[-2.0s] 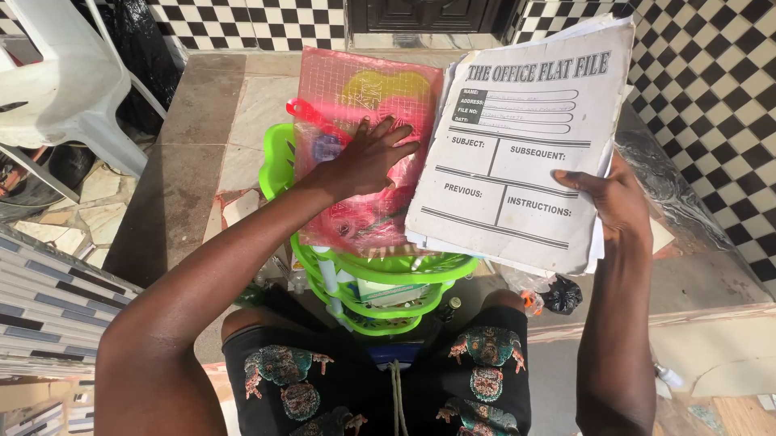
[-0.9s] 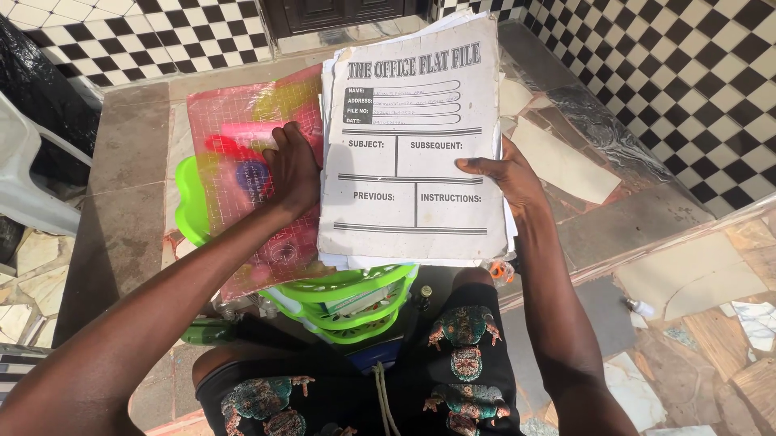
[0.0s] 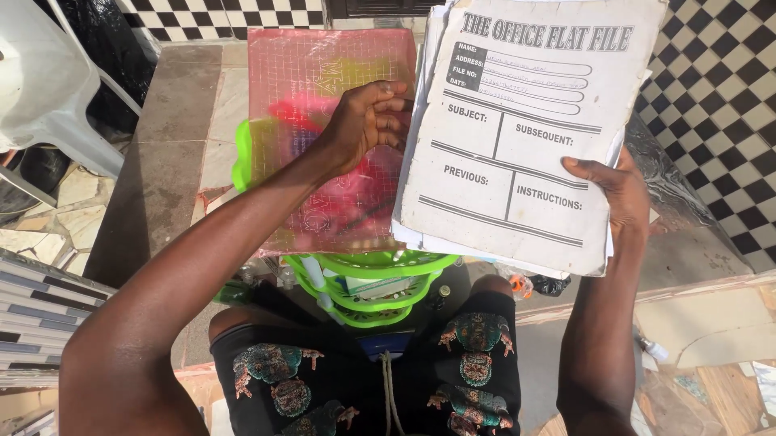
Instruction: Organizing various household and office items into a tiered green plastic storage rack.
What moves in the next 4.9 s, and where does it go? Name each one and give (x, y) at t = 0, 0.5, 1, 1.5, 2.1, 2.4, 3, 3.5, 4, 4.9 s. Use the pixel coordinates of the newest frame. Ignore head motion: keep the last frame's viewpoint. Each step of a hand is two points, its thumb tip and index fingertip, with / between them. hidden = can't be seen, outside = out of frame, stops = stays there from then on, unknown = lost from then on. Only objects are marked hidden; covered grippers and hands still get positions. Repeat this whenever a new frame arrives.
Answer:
white office flat file with papers: (527, 133) (490, 147) (525, 159) (505, 170) (507, 182) (490, 173) (482, 163) (490, 172) (496, 169) (476, 131)
translucent pink plastic folder: (330, 139) (345, 131) (336, 130) (317, 131) (316, 134) (324, 133) (358, 107) (362, 107) (369, 111) (381, 110)
left hand: (392, 101)/(401, 88) (416, 203)/(428, 176) (385, 212)/(393, 180) (372, 205)/(370, 175) (371, 164)/(364, 157) (385, 165)/(383, 160) (353, 210)/(363, 177) (354, 212)/(363, 174) (357, 212)/(357, 212) (441, 204)/(426, 165)
right hand: (567, 165)/(580, 130) (537, 171)/(539, 139) (574, 180)/(574, 151) (552, 191)/(555, 155) (553, 200)/(558, 167) (539, 191)/(542, 161) (516, 187)/(522, 156) (517, 195)/(524, 162) (525, 195)/(533, 161) (493, 172)/(512, 132)

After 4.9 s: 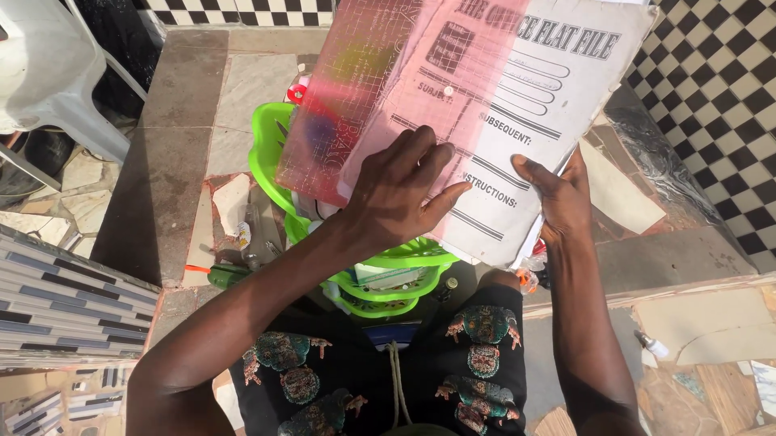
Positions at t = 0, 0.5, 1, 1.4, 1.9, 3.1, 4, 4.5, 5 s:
white office flat file with papers: (497, 121) (476, 124) (440, 124) (428, 132) (443, 118) (431, 125) (424, 112) (410, 107) (412, 107)
translucent pink plastic folder: (406, 97) (390, 117) (373, 119) (369, 132) (372, 113) (380, 110) (395, 103) (374, 104) (378, 103)
left hand: (462, 193)/(450, 153) (483, 48)/(462, 1) (465, 63)/(436, 34) (458, 88)/(447, 66) (425, 47)/outside (461, 75)/(461, 52) (303, 117)/(297, 81) (285, 64)/(302, 64) (250, 48)/(308, 42)
right hand: (514, 163)/(534, 123) (496, 160)/(523, 105) (472, 158)/(483, 110) (464, 158)/(470, 114) (473, 158)/(481, 119) (456, 142)/(460, 126) (478, 133)/(478, 116) (467, 141)/(474, 119) (462, 146)/(469, 120)

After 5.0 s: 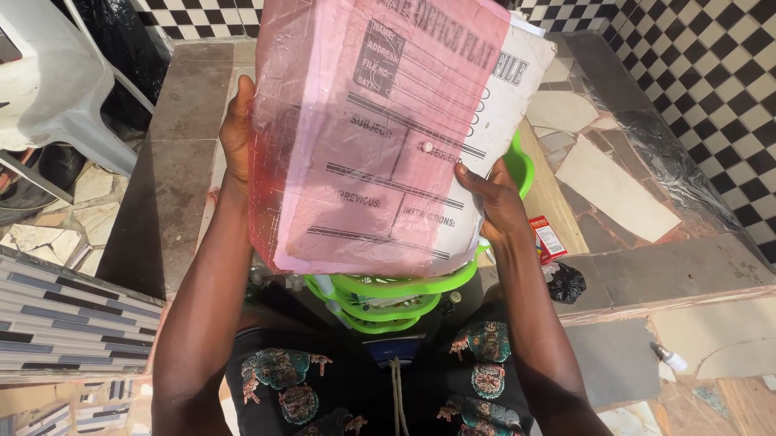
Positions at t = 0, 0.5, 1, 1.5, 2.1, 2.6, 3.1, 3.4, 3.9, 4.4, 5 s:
white office flat file with papers: (406, 133) (414, 131) (397, 140) (395, 150) (389, 170) (391, 141) (380, 116) (393, 130) (374, 139) (371, 166) (371, 152)
translucent pink plastic folder: (370, 131) (367, 125) (373, 138) (390, 150) (384, 170) (386, 141) (380, 116) (393, 130) (374, 140) (374, 163) (371, 152)
left hand: (238, 83)/(297, 73) (240, 154)/(317, 120) (354, 212)/(371, 191) (393, 258)/(408, 222) (366, 326)/(372, 287) (321, 138)/(321, 109) (313, 117)/(321, 90) (285, 111)/(335, 99) (330, 142)/(323, 121) (340, 147)/(293, 89) (448, 158)/(448, 127)
right hand: (460, 170)/(468, 142) (468, 160)/(471, 139) (460, 167)/(462, 143) (468, 162)/(463, 140) (461, 178)/(459, 160) (454, 157)/(465, 101) (451, 108)/(476, 27) (448, 106)/(456, 57) (472, 86)/(482, 59) (463, 127)/(463, 105) (479, 130)/(466, 122)

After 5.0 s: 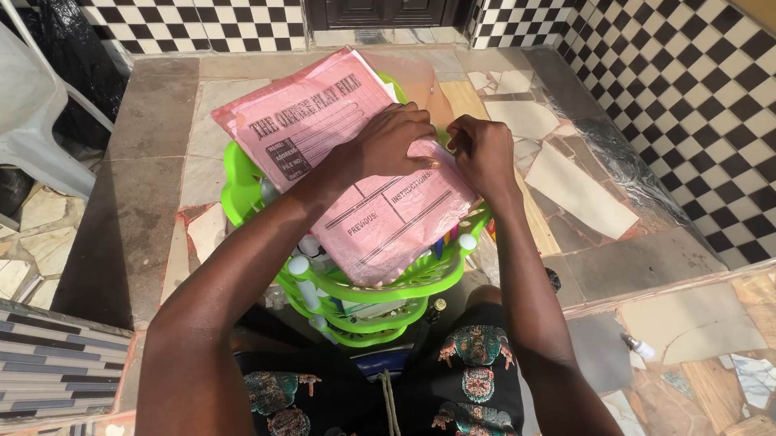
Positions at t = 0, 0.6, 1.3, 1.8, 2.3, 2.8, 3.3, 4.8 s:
left hand: (435, 166)/(433, 136) (367, 147)/(362, 102) (380, 141)/(361, 98) (358, 121)/(353, 98) (356, 126)/(358, 105) (362, 126)/(360, 102) (357, 122)/(358, 107) (382, 134)/(358, 76)
right hand: (464, 138)/(451, 131) (428, 170)/(423, 143) (397, 152)/(400, 129) (403, 138)/(394, 129) (402, 144)/(393, 131) (391, 156)/(391, 147) (391, 154)/(394, 133) (407, 148)/(395, 135)

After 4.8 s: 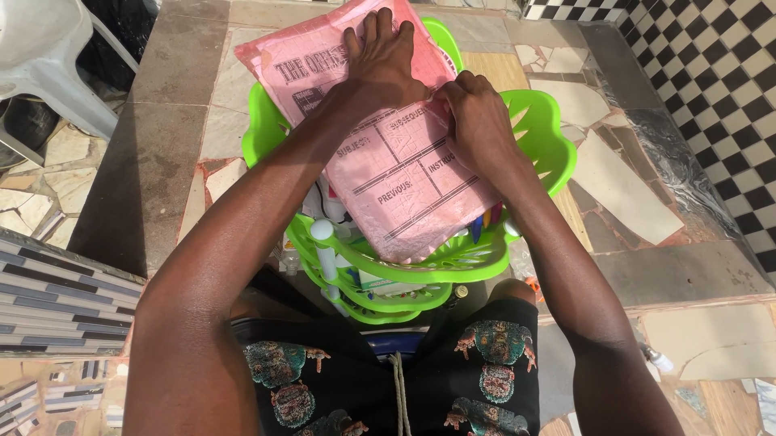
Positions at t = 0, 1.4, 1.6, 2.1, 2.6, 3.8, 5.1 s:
left hand: (423, 98)/(404, 27) (421, 90)/(406, 36) (429, 62)/(404, 42) (432, 66)/(406, 43) (425, 96)/(407, 36) (383, 45)/outside unknown
right hand: (451, 116)/(440, 99) (453, 122)/(436, 94) (453, 118)/(436, 91) (450, 125)/(435, 98) (415, 142)/(425, 105) (437, 135)/(477, 98) (483, 109)/(494, 85)

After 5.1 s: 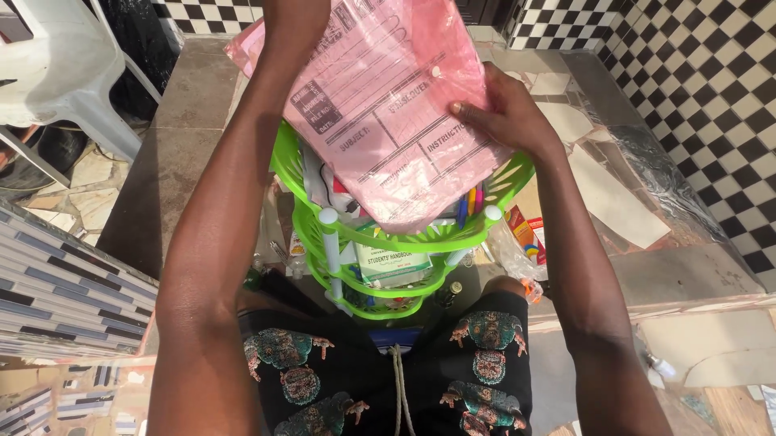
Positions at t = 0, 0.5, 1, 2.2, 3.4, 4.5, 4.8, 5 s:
white office flat file with papers: (378, 107) (462, 73) (452, 240) (451, 340) (457, 366) (427, 360) (422, 326) (421, 304)
translucent pink plastic folder: (378, 103) (466, 73) (455, 240) (454, 340) (459, 363) (429, 360) (425, 326) (423, 304)
right hand: (461, 95)/(470, 76) (583, 126)/(581, 100) (544, 292)/(572, 195) (377, 303)/(392, 211) (525, 352)/(529, 311) (487, 355)/(489, 315) (496, 358)/(490, 306) (485, 336)/(483, 283)

